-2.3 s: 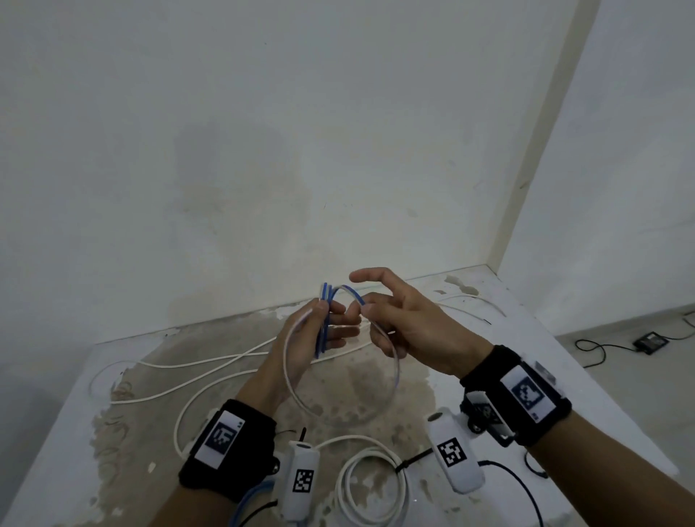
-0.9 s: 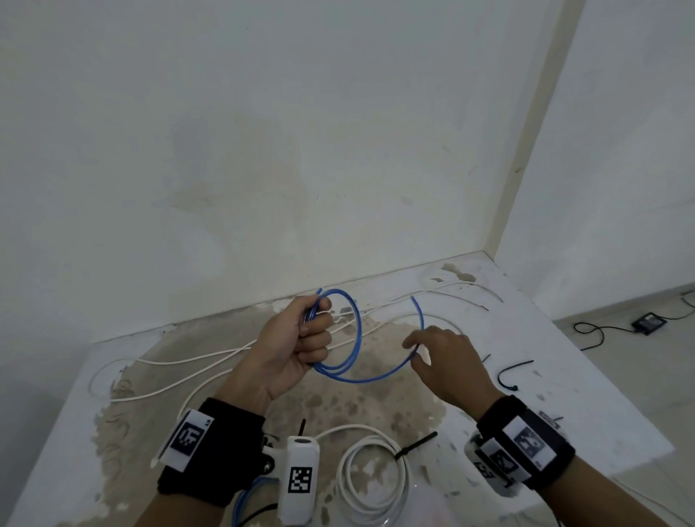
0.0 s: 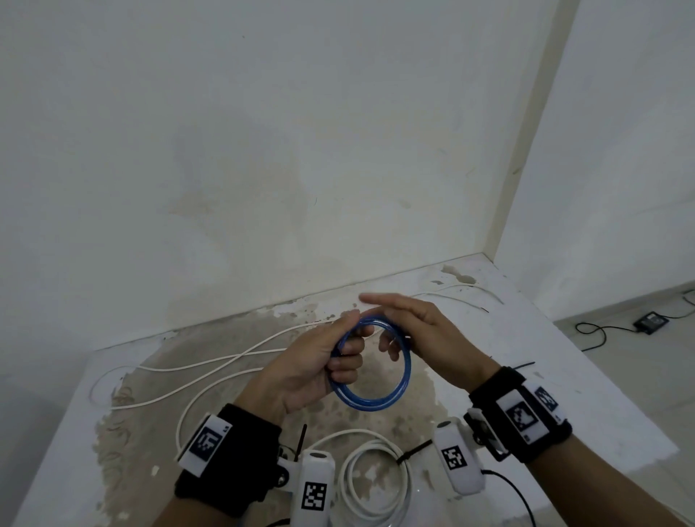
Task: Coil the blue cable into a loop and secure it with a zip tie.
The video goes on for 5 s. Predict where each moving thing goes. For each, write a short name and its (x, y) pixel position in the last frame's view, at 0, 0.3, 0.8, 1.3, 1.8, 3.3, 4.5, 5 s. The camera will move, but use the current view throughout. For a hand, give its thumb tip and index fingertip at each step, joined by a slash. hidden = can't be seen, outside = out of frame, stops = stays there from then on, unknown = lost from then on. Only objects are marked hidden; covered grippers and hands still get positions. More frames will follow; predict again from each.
blue cable: (371, 364) (379, 362) (369, 378) (385, 398) (383, 358) (419, 355) (428, 367) (396, 369)
black zip tie: (487, 373) (487, 373) (487, 373) (487, 373) (487, 373) (487, 373) (512, 361) (487, 357)
left hand: (356, 308)/(369, 332) (362, 318)/(381, 328) (352, 302)/(367, 316) (368, 342)/(385, 346) (352, 317)/(364, 321) (382, 317)/(400, 312) (415, 310)/(426, 332) (376, 321)/(391, 341)
right hand: (387, 308)/(363, 295) (385, 321)/(371, 311) (377, 337)/(377, 334) (374, 351)/(378, 338) (394, 331)/(389, 319) (441, 318)/(435, 320) (487, 373)/(488, 373) (480, 380)/(477, 378)

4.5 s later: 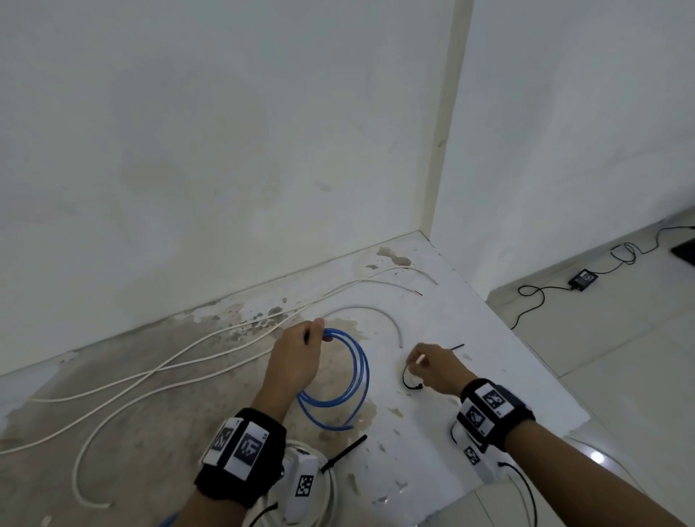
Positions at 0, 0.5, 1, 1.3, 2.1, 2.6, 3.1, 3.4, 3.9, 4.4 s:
blue cable: (335, 378) (300, 385) (275, 377) (263, 367) (284, 411) (283, 420) (278, 426) (277, 427) (278, 429) (297, 425)
black zip tie: (405, 377) (392, 366) (308, 393) (271, 411) (241, 330) (247, 350) (270, 362) (272, 363) (275, 364) (285, 364)
left hand: (319, 316)/(334, 338) (276, 332)/(294, 353) (255, 326)/(264, 354) (237, 317)/(250, 348) (256, 337)/(269, 313) (259, 353)/(274, 358) (256, 355)/(281, 340) (256, 355)/(279, 341) (260, 355)/(283, 341) (281, 351)/(300, 325)
right hand: (410, 367)/(412, 367) (405, 373)/(404, 371) (337, 389)/(326, 396) (312, 410)/(298, 416) (282, 345)/(277, 320) (281, 351)/(271, 351) (285, 342)/(276, 337) (288, 345)/(278, 339) (291, 345)/(281, 337) (299, 337)/(295, 334)

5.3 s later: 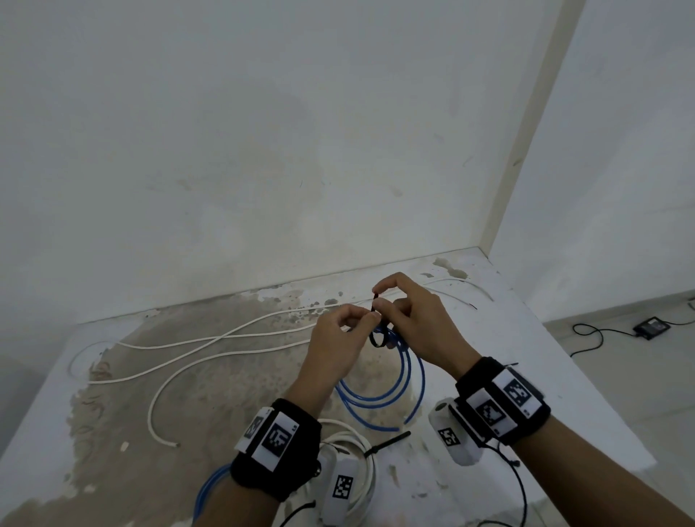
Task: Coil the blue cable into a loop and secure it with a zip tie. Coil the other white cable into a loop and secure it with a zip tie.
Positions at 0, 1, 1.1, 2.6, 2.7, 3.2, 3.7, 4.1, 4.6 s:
blue cable: (378, 378) (371, 382) (371, 383) (374, 335) (378, 332) (272, 400) outside outside outside
black zip tie: (377, 326) (383, 310) (384, 312) (342, 266) (352, 270) (270, 339) (97, 473) (41, 506) (40, 512)
blue cable coil with zip tie: (212, 489) (212, 489) (212, 489) (212, 489) (212, 489) (212, 489) (212, 489) (212, 489) outside
left hand: (375, 310)/(378, 319) (370, 317)/(367, 333) (370, 320)/(367, 335) (343, 283)/(353, 295) (346, 298)/(353, 303) (231, 395)/(247, 386) outside outside outside
right hand: (379, 297)/(377, 295) (392, 289)/(391, 297) (392, 292)/(389, 301) (395, 313)/(377, 321) (403, 313)/(387, 317) (316, 392)/(314, 413) (347, 425)/(343, 440) (327, 435)/(326, 448) outside

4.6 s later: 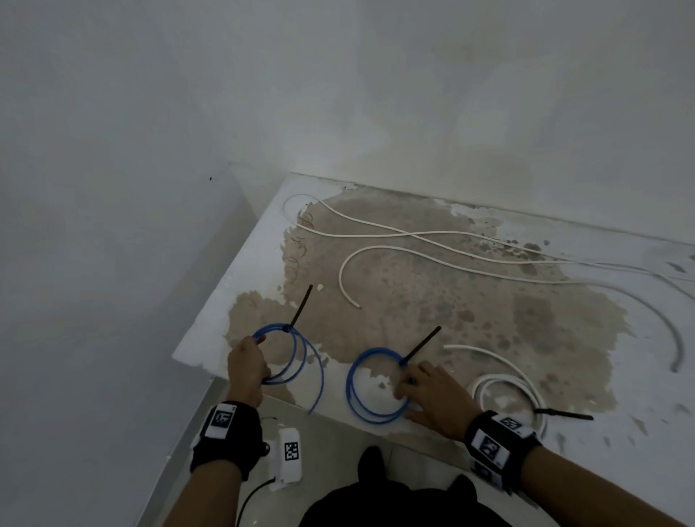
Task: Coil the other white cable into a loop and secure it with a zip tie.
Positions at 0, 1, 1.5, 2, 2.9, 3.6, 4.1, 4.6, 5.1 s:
blue cable: (282, 354) (330, 364) (348, 363) (348, 363) (348, 363) hidden hidden hidden hidden
black zip tie: (300, 309) (334, 314) (351, 315) (351, 315) (351, 315) hidden hidden hidden hidden
white cable: (494, 275) (494, 275) (494, 275) (486, 270) (544, 153) (595, 230) (617, 261) (555, 186) (589, 283)
blue cable coil with zip tie: (379, 385) (409, 364) (411, 361) (432, 360) stops
left hand: (249, 346)/(267, 341) (345, 404)/(319, 350) (363, 347)/(340, 311) (351, 281)/(343, 275) (532, 137)/(564, 143) (676, 191)/outside outside (563, 107)/(616, 102) (666, 214)/(694, 243)
right hand: (405, 415)/(400, 396) (437, 407)/(438, 396) (433, 394)/(432, 383) (451, 373)/(446, 367) (563, 207)/(552, 197) outside outside (646, 345)/(612, 339) outside/(686, 307)

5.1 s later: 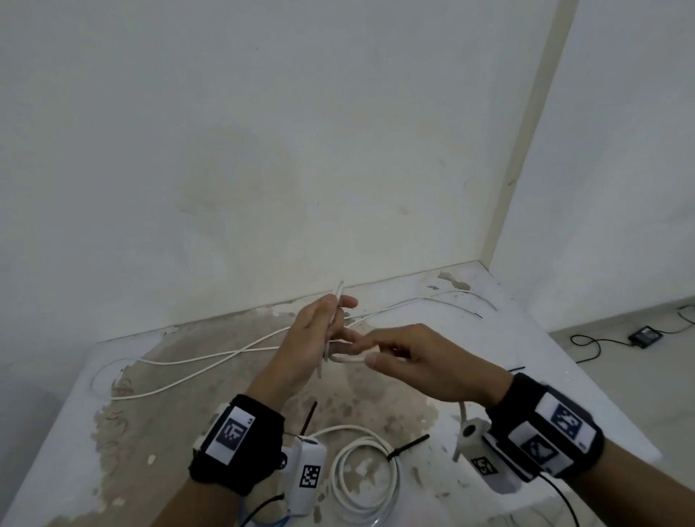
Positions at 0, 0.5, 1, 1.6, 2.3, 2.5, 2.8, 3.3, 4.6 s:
white cable: (337, 342) (350, 287) (368, 259) (281, 225) (314, 288) (317, 299) (346, 295) (375, 341) (439, 405)
left hand: (323, 290)/(348, 300) (323, 251)/(335, 261) (337, 215)/(351, 225) (241, 181)/(267, 182) (302, 229)/(324, 240) (304, 237)/(326, 247) (333, 250)/(356, 267) (375, 289)/(373, 316) (428, 351)/(440, 371)
right hand: (369, 358)/(347, 347) (385, 336)/(399, 285) (392, 259)/(409, 235) (359, 342)/(358, 306) (366, 343)/(344, 308) (372, 333)/(346, 343) (368, 282)/(357, 306) (406, 282)/(431, 294) (475, 374)/(463, 387)

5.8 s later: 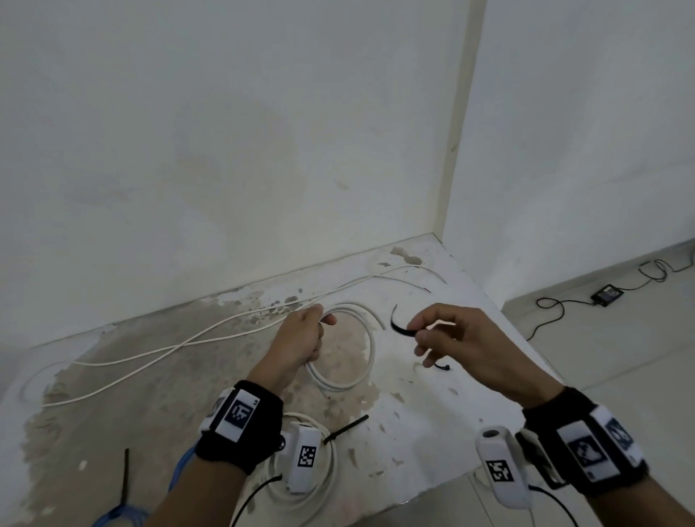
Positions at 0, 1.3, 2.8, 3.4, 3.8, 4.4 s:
white cable: (342, 347) (349, 363) (345, 394) (346, 392) (346, 391) (354, 394)
black zip tie: (413, 332) (336, 294) (352, 331) (355, 330) (353, 331) (359, 335)
left hand: (318, 304)/(332, 325) (337, 304)/(348, 281) (333, 331)/(364, 327) (335, 329)/(364, 323) (335, 328)/(362, 322) (347, 331)/(371, 316)
right hand: (417, 337)/(410, 338) (358, 313)/(357, 292) (359, 327)/(359, 315) (362, 327)/(362, 314) (362, 327)/(361, 316) (367, 318)/(361, 316)

